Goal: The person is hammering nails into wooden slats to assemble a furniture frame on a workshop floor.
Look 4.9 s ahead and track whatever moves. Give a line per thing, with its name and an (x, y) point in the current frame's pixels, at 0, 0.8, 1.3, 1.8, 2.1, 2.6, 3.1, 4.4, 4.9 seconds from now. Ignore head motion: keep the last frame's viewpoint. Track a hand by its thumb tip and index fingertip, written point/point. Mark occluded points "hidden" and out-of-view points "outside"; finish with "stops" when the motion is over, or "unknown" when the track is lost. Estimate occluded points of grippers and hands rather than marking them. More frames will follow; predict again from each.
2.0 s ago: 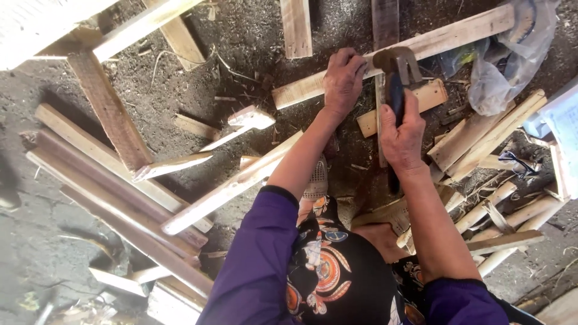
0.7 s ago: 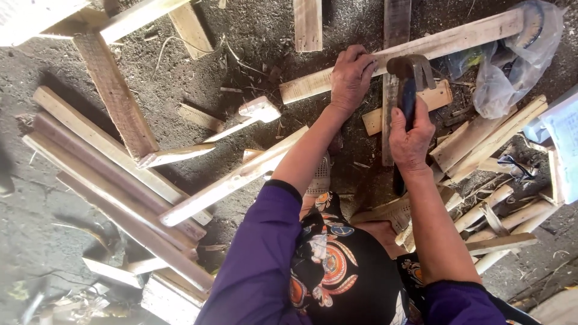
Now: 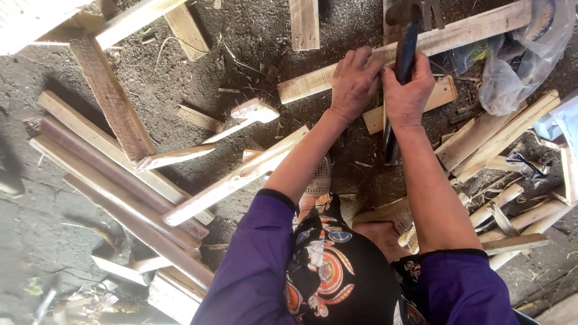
claw hammer with dark handle: (404, 63) (401, 62) (399, 60) (396, 58) (410, 78) (397, 94) (401, 93) (406, 93) (412, 90)
left hand: (379, 67)/(381, 59) (371, 61)/(370, 51) (372, 62)/(374, 52) (372, 60)/(381, 54) (381, 59)/(378, 59) (379, 57)/(374, 61) (378, 59)/(375, 59) (372, 58)/(371, 64) (375, 57)/(370, 64)
right hand: (386, 66)/(398, 59) (380, 61)/(397, 46) (379, 58)/(394, 45) (372, 58)/(388, 46) (397, 79)/(401, 74) (386, 97)/(391, 93) (391, 101)/(401, 93) (395, 100)/(403, 91) (401, 95)/(411, 92)

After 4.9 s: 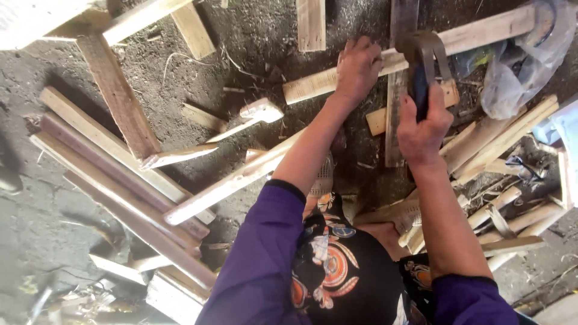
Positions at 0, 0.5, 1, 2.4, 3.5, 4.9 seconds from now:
claw hammer with dark handle: (419, 90) (423, 92) (424, 95) (413, 93) (431, 95) (415, 88)
left hand: (381, 58)/(375, 64) (384, 61)/(385, 51) (386, 74)/(378, 56) (383, 74)/(378, 54) (383, 66)/(384, 57) (389, 61)/(385, 58)
right hand: (408, 95)/(418, 92) (411, 97)/(420, 101) (409, 100)/(418, 102) (403, 96)/(415, 84) (426, 83)/(422, 85) (406, 93)/(406, 87)

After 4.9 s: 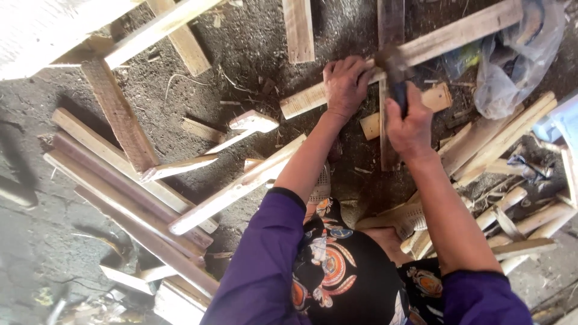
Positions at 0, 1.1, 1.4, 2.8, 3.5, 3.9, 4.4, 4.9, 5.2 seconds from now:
claw hammer with dark handle: (399, 95) (408, 99) (409, 94) (416, 91) (407, 99) (446, 94) (445, 92) (457, 77) (406, 95)
left hand: (375, 70)/(372, 67) (357, 89)/(351, 67) (354, 89)/(352, 68) (358, 89)/(356, 67) (357, 89)/(357, 68) (359, 85)/(360, 64) (360, 86)/(360, 65) (364, 83)/(356, 55) (366, 87)/(360, 66)
right hand: (391, 100)/(390, 95) (396, 104)/(399, 93) (400, 100)/(404, 89) (404, 95)/(408, 93) (399, 103)/(397, 93) (428, 95)/(451, 70) (429, 92)/(435, 74) (439, 83)/(446, 77) (403, 102)/(405, 105)

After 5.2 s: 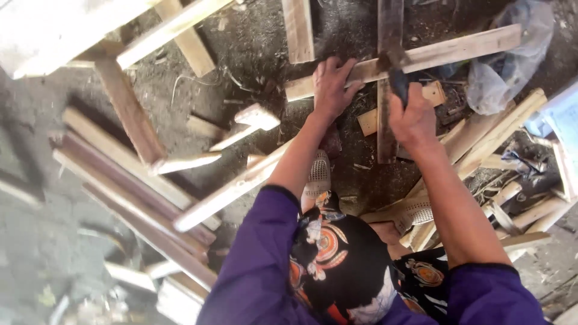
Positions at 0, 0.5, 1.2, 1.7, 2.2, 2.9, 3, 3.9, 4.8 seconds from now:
claw hammer with dark handle: (400, 88) (391, 91) (419, 87) (401, 153) (390, 148) (391, 163) (391, 165) (394, 189) (374, 148)
long pale wooden slat with a dark-stained side: (404, 62) (403, 62) (401, 63) (413, 46) (406, 75) (399, 116) (387, 108) (359, 101) (369, 94)
left hand: (362, 83)/(357, 63) (361, 84)/(355, 59) (358, 85)/(356, 61) (370, 88)/(372, 75) (383, 117)/(380, 123) (368, 162)/(368, 168) (363, 154)/(363, 154) (338, 143)/(338, 144) (337, 151)/(333, 118)
right hand: (398, 95)/(400, 99) (383, 100)/(398, 96) (406, 93)/(415, 93) (392, 150)/(395, 158) (385, 146)/(379, 156) (380, 159)/(379, 161) (380, 161)/(380, 161) (392, 172)/(377, 171) (360, 146)/(367, 147)

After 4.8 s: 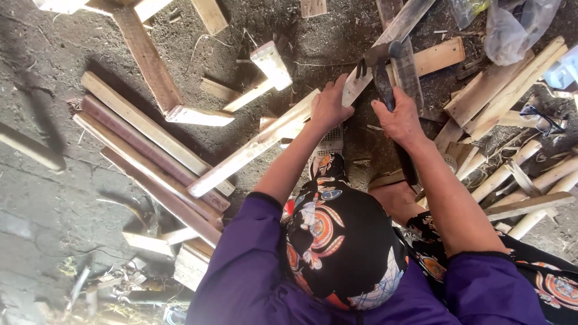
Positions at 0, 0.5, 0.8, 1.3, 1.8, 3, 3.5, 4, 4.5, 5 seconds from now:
claw hammer with dark handle: (389, 101) (388, 101) (391, 104) (392, 102) (390, 101) (397, 101) (439, 161) (392, 109) (386, 110) (395, 108)
long pale wooden slat with a dark-stained side: (384, 47) (383, 46) (381, 49) (380, 52) (382, 53) (375, 63) (372, 64) (381, 55) stops
left hand: (351, 109)/(346, 76) (351, 108)/(346, 74) (350, 109)/(346, 77) (350, 110)/(344, 81) (353, 111)/(346, 83) (352, 110)/(346, 85) (348, 106)/(343, 83) (363, 98)/(347, 84) (363, 103)/(346, 86) (354, 109)/(346, 84)
right hand: (375, 100)/(382, 101) (374, 102)/(383, 100) (378, 102)/(382, 107) (379, 95)/(383, 103) (377, 99)/(385, 104) (386, 113)/(388, 105) (425, 163)/(430, 164) (381, 102)/(382, 115) (375, 106)/(380, 115) (390, 111)/(394, 111)

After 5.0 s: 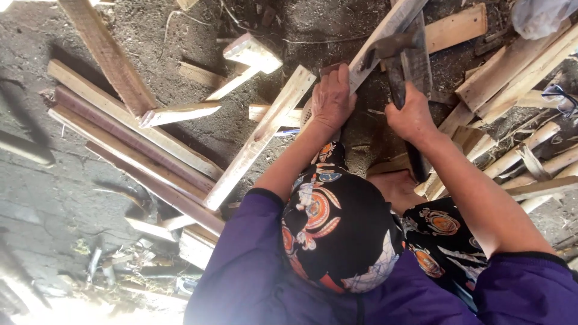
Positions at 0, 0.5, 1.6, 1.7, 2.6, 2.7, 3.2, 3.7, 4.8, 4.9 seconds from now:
claw hammer with dark handle: (398, 95) (406, 87) (398, 97) (398, 96) (405, 83) (405, 81) (434, 107) (415, 107) stops
long pale wooden slat with a dark-stained side: (384, 34) (383, 38) (387, 35) (388, 34) (382, 43) (382, 41) (404, 55) (406, 71) (401, 75) (403, 75)
left hand: (353, 92)/(343, 66) (353, 96)/(344, 68) (351, 95)/(343, 70) (350, 93)/(343, 70) (349, 92)/(345, 69) (349, 95)/(344, 68) (354, 102)/(356, 77) (356, 98)/(362, 77) (350, 91)/(354, 78) (351, 94)/(353, 78)
right hand: (393, 98)/(397, 97) (397, 104)/(403, 96) (394, 101)/(398, 100) (395, 101)/(397, 98) (407, 96)/(410, 80) (401, 94)/(406, 82) (424, 117)/(428, 117) (412, 121)/(420, 111) stops

